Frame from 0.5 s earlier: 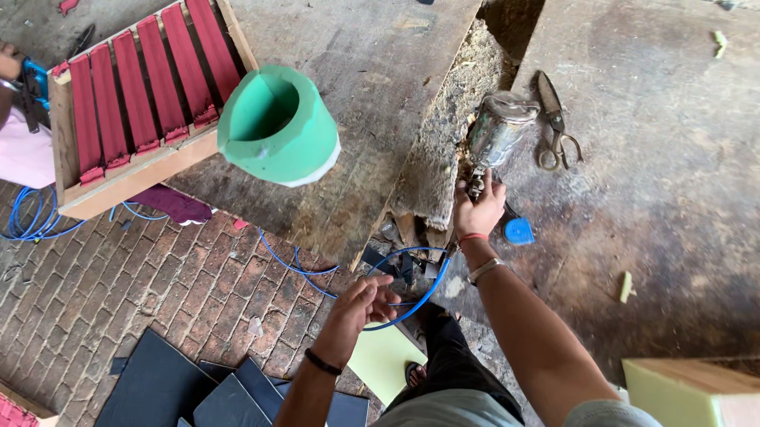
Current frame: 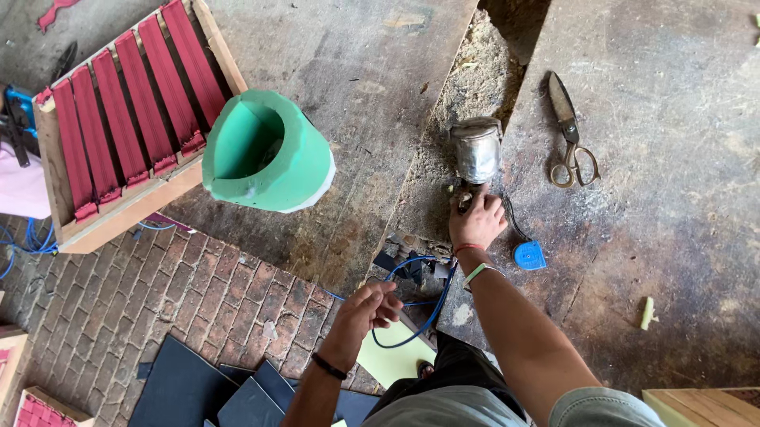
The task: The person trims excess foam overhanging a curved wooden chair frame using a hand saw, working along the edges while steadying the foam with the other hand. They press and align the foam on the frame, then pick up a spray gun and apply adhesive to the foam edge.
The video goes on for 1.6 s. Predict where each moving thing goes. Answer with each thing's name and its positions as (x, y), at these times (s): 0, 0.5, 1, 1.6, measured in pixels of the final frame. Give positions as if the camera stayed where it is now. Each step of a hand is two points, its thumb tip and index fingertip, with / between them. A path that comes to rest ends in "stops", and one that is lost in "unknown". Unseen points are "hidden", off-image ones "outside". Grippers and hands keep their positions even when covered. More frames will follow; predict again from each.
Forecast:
metal spray gun: (476, 158) (487, 146) (487, 146) hidden
left hand: (376, 291)/(393, 288) (396, 300)/(413, 294) (426, 414)/(441, 415) outside
right hand: (451, 197)/(490, 177) (496, 310)/(509, 297) outside outside

